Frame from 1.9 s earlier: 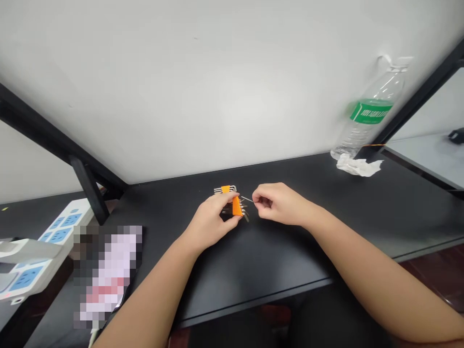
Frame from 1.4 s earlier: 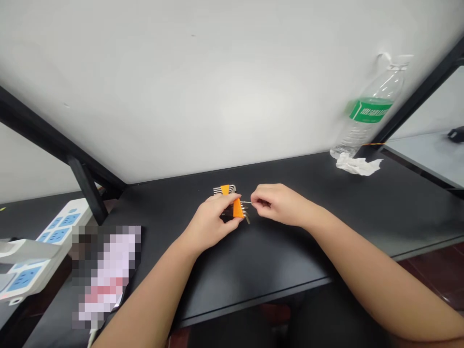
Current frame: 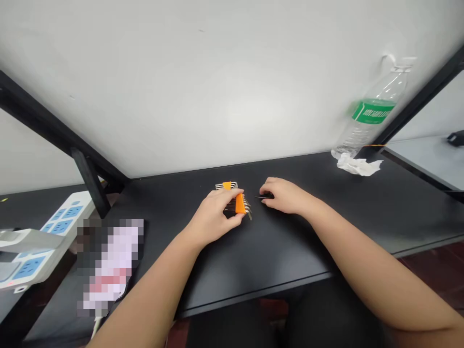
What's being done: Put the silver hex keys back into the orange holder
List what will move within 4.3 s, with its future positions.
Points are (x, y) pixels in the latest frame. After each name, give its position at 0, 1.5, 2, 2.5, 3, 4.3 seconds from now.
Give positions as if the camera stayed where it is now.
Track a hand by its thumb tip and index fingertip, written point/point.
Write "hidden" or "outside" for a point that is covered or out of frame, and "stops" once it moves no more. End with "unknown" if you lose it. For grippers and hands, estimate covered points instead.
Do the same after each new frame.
smallest silver hex key: (259, 197) (250, 200) (249, 200) hidden hidden hidden
right hand: (264, 199)/(261, 196) (261, 206)/(258, 205) (256, 205)/(257, 204) (243, 196)/(253, 202) (248, 215)/(242, 198) (243, 194)/(248, 206)

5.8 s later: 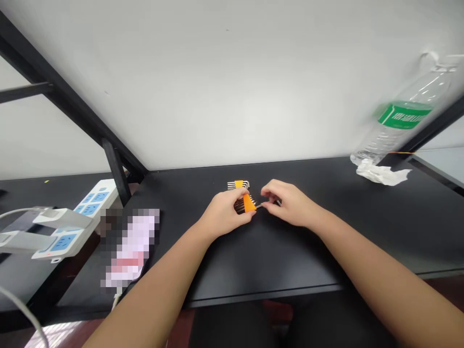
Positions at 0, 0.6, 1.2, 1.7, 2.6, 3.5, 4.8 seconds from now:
large silver hex key: hidden (258, 198) (263, 196) (263, 199) (262, 207) stops
right hand: (266, 205)/(264, 200) (266, 200)/(265, 202) (273, 203)/(271, 197) (264, 203)/(261, 202) (274, 206)/(269, 206) (270, 200)/(269, 197) (274, 203)/(271, 206)

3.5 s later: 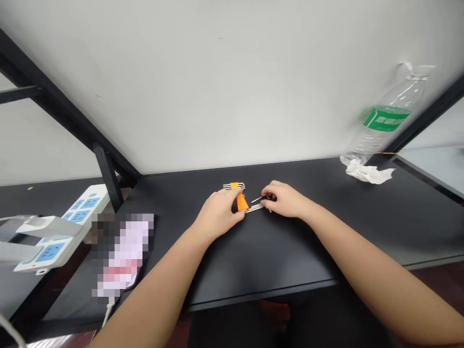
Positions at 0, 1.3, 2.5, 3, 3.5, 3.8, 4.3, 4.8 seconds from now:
thin silver hex key: hidden hidden hidden hidden (255, 198) (255, 197) (265, 199) (259, 204)
left hand: (242, 210)/(243, 194) (245, 210)/(246, 195) (244, 211)/(245, 194) (245, 211)/(247, 195) (251, 214)/(253, 202) (246, 213)/(247, 197) stops
right hand: (266, 201)/(264, 199) (270, 204)/(267, 207) (275, 199)/(271, 201) (267, 208)/(264, 206) (261, 203)/(257, 202) (270, 199)/(265, 197) (276, 198)/(274, 200) (268, 211)/(264, 209)

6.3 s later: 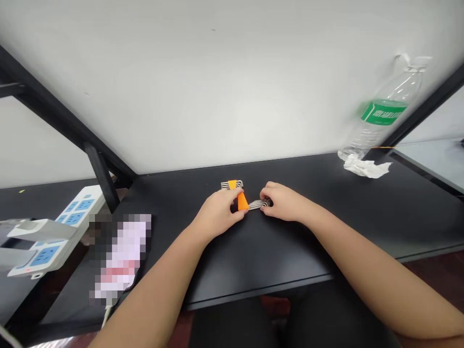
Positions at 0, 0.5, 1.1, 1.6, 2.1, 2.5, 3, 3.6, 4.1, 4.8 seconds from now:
largest silver hex key: (255, 208) (257, 206) (252, 197) (249, 204) (247, 203) hidden hidden hidden hidden hidden
large silver hex key: (255, 206) (255, 206) (255, 206) (257, 204) (258, 202) (253, 196) (252, 197) (253, 204) (253, 205) hidden
right hand: (265, 207)/(264, 205) (270, 205)/(269, 208) (267, 196)/(263, 200) (252, 207)/(248, 203) (270, 201)/(269, 205) (267, 194)/(263, 199) (265, 194)/(257, 201) (261, 205)/(251, 203) (256, 203)/(252, 208) (272, 204)/(272, 206)

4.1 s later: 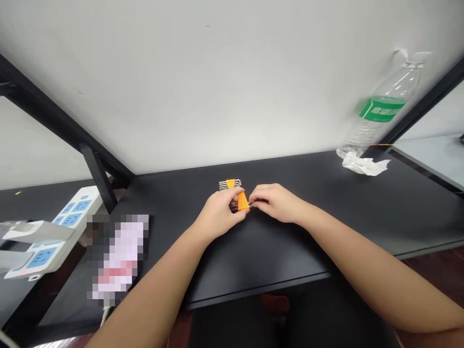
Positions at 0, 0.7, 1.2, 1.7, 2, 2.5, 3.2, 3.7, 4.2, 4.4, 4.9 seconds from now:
silver hex key: hidden (261, 204) (250, 198) (249, 201) hidden hidden hidden hidden hidden hidden hidden
right hand: (254, 203)/(250, 208) (271, 203)/(270, 205) (260, 196)/(260, 201) (254, 201)/(247, 202) (254, 199)/(249, 203) (260, 195)/(255, 199) (268, 201)/(267, 202) (262, 191)/(258, 197) (262, 195)/(253, 200) (255, 199)/(247, 205) (258, 195)/(254, 199)

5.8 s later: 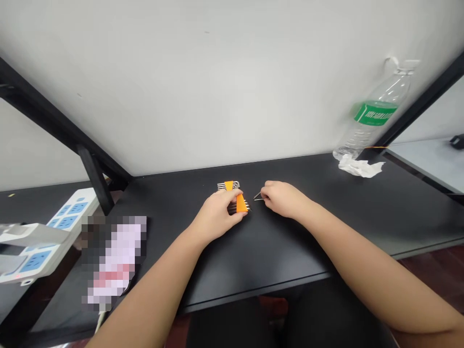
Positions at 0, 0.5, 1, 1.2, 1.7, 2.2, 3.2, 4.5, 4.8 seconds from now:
silver hex key: (259, 200) (249, 198) (248, 201) hidden hidden hidden hidden hidden hidden
left hand: (243, 212)/(244, 194) (244, 212)/(244, 195) (245, 214)/(247, 199) (246, 216)/(251, 205) (248, 216)/(250, 201) (247, 215)/(247, 197) (245, 214)/(247, 196) (249, 216)/(250, 201) (246, 213)/(245, 196)
right hand: (268, 198)/(267, 203) (259, 199)/(258, 203) (258, 200)/(253, 206) (254, 203)/(247, 207) (251, 202)/(252, 200) (261, 193)/(260, 197) (261, 201)/(259, 204) (255, 196)/(257, 198) (266, 191)/(261, 192)

